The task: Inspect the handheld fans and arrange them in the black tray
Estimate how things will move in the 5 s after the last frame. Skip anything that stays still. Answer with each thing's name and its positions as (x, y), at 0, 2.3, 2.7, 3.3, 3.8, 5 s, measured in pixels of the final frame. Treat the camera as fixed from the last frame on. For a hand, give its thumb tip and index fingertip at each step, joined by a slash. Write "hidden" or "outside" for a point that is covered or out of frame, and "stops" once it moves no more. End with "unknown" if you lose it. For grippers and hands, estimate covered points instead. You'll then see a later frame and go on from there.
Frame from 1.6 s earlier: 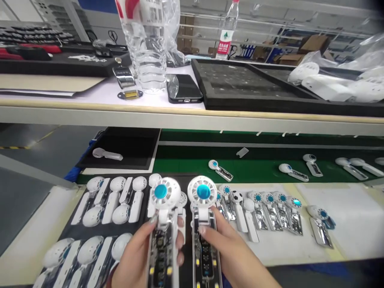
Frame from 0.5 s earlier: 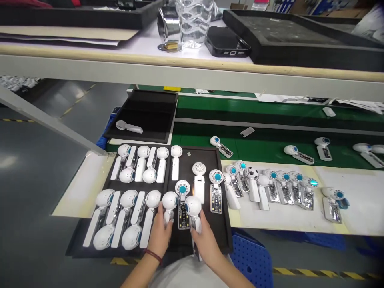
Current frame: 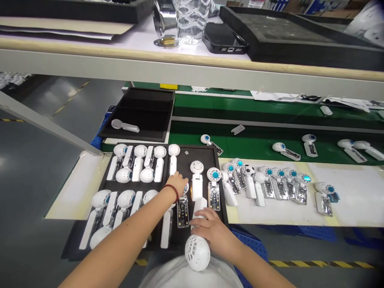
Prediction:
white handheld fan with blue hub: (199, 234) hidden hidden hidden hidden (174, 214)
white handheld fan with blue hub: (183, 206) (192, 171) (188, 170) (200, 187) (197, 212) (202, 188)
white handheld fan with blue hub: (211, 144) (211, 144) (182, 137) (237, 162) (256, 212) (265, 189)
left hand: (186, 192)/(189, 181) (189, 164)/(200, 174) (181, 160)/(193, 165) (191, 170)/(208, 180) (187, 191)/(209, 201) (209, 197)/(197, 174)
right hand: (196, 234)/(191, 238) (232, 149)/(232, 145) (180, 141)/(181, 140) (231, 152)/(222, 157) (250, 179)/(220, 187) (263, 166)/(242, 171)

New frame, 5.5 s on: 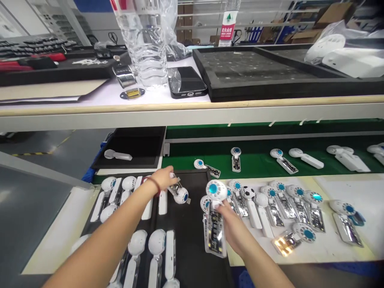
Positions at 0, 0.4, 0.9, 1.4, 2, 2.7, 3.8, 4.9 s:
white handheld fan with blue hub: (177, 189) (174, 195) (173, 200) (173, 192) stops
white handheld fan with blue hub: (215, 218) (189, 190) (183, 188) stops
white handheld fan with blue hub: (206, 167) (206, 167) (201, 162) (198, 160) (207, 171) outside outside (188, 262)
white handheld fan with blue hub: (236, 158) (236, 158) (236, 158) (212, 149) (209, 156) outside hidden outside
left hand: (176, 179)/(174, 177) (188, 168)/(185, 168) (179, 183)/(180, 176) (181, 210)/(192, 198) (197, 188)/(193, 176) (166, 233)/(192, 239) (163, 262)/(182, 258) (193, 269)/(191, 260)
right hand: (217, 203)/(214, 193) (184, 186)/(185, 186) (201, 169)/(202, 166) (206, 169)/(209, 165) (213, 184)/(212, 180) (257, 263)/(238, 246) (222, 283)/(213, 243) (223, 269)/(221, 234)

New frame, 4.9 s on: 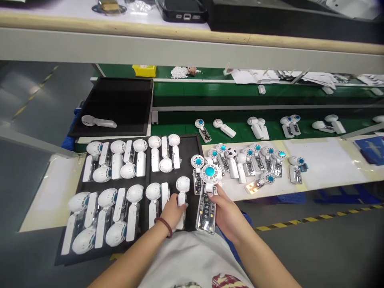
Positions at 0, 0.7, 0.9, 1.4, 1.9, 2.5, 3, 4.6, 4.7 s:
white handheld fan with blue hub: (198, 174) (198, 174) (198, 174) (198, 174) (200, 164) (163, 163) (175, 168) (187, 168) (190, 168)
white handheld fan with blue hub: (182, 198) (179, 196) (177, 200) (178, 205) stops
white handheld fan with blue hub: (208, 198) (219, 194) (207, 200) (192, 206) (191, 198) stops
white handheld fan with blue hub: (202, 130) (202, 130) (202, 130) (202, 130) (202, 130) (166, 116) (183, 96) (244, 157) (242, 157)
left hand: (185, 204)/(183, 200) (184, 205)/(184, 193) (182, 208)/(183, 198) (174, 196)/(178, 194) (191, 154)/(194, 153) (147, 147)/(160, 149) (158, 147)/(174, 148) (193, 173)/(183, 155) (193, 173)/(191, 160)
right hand: (210, 193)/(209, 175) (217, 196)/(213, 179) (212, 200)/(203, 190) (196, 194)/(188, 190) (197, 158)/(205, 145) (170, 128)/(172, 126) (207, 130)/(190, 143) (241, 156)/(225, 156) (238, 157)/(226, 157)

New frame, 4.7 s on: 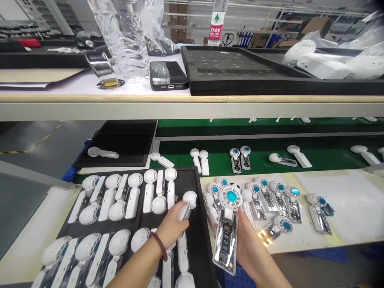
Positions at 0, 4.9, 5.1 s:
white handheld fan with blue hub: (185, 210) (182, 191) (182, 191)
white handheld fan with blue hub: (227, 228) (193, 187) (193, 187)
white handheld fan with blue hub: (235, 159) (195, 152) (210, 166)
white handheld fan with blue hub: (245, 158) (201, 153) (193, 178)
right hand: (236, 206)/(224, 202) (196, 161)/(201, 160) (207, 185)/(203, 186)

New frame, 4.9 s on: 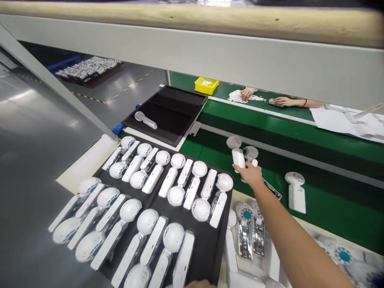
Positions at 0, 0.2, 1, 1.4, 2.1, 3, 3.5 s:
white handheld fan with blue hub: (237, 154) (262, 187) hidden hidden hidden (197, 274) (204, 283)
white handheld fan with blue hub: (251, 160) (243, 193) hidden hidden hidden outside outside
right hand: (235, 166)/(241, 167) (251, 212)/(238, 205) unknown

